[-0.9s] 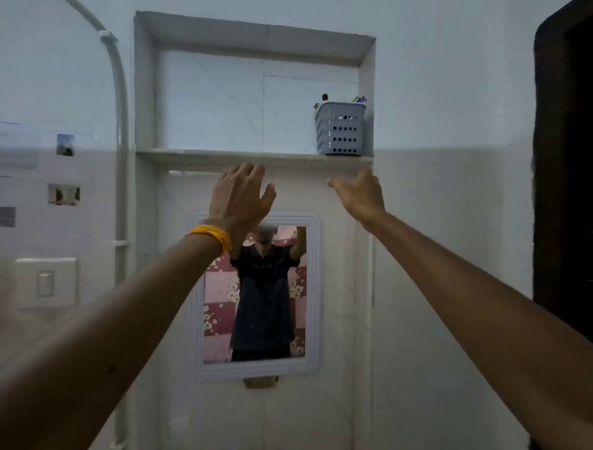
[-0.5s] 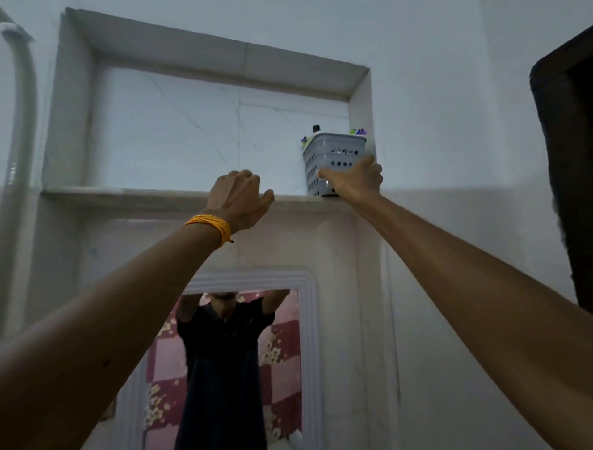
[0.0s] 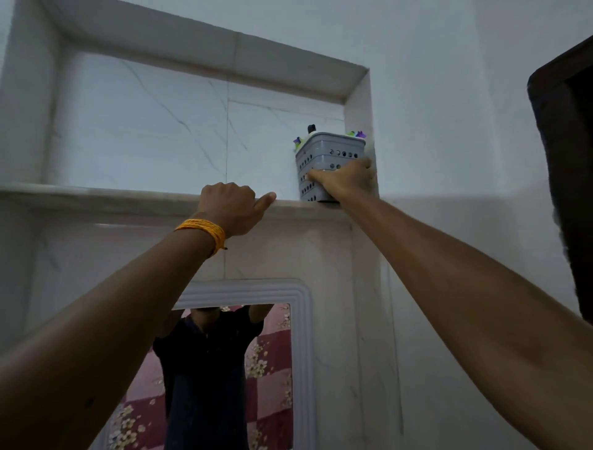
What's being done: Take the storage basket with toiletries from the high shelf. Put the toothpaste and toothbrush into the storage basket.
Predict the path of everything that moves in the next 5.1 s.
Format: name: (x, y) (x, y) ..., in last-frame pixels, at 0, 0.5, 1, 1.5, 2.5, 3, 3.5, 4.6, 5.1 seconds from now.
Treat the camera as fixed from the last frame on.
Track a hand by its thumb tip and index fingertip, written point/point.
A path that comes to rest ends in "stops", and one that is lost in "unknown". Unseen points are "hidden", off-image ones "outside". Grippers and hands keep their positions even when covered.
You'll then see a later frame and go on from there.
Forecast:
gray perforated toiletry basket: (330, 165) (353, 154) (365, 444) outside outside outside outside outside outside
left hand: (271, 192)/(238, 214) (271, 230)/(257, 213) outside/(225, 444) outside outside outside outside outside outside
right hand: (305, 174)/(357, 166) (323, 166)/(381, 154) outside/(378, 382) outside outside outside outside outside outside

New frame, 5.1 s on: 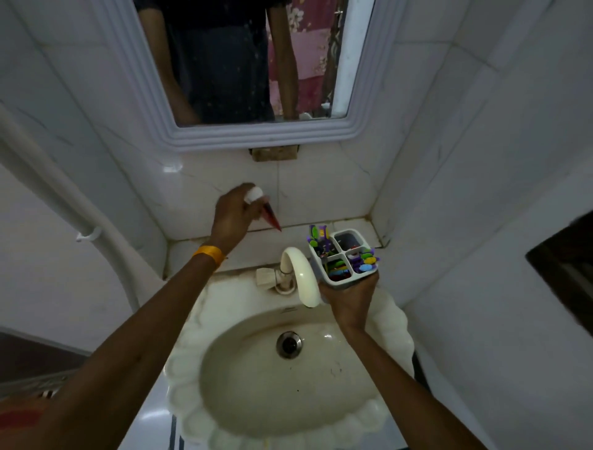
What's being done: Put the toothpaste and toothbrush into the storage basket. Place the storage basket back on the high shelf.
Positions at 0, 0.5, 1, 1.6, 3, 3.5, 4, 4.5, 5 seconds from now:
gray perforated toiletry basket: (344, 259) (346, 260) (350, 260) (351, 260) (362, 239) (463, 54) hidden hidden hidden
purple and red toothpaste tube with white cap: (265, 210) (338, 235) (342, 268) (345, 266) (359, 228) outside hidden hidden hidden
left hand: (266, 198)/(258, 194) (343, 212)/(330, 210) (346, 248)/(331, 247) (346, 265)/(356, 249) (324, 196)/(310, 197) outside/(305, 6) unknown
right hand: (315, 286)/(360, 259) (314, 281)/(361, 259) (312, 284)/(360, 262) (314, 279)/(358, 260) (336, 253)/(384, 229) (439, 49)/(506, 21) unknown

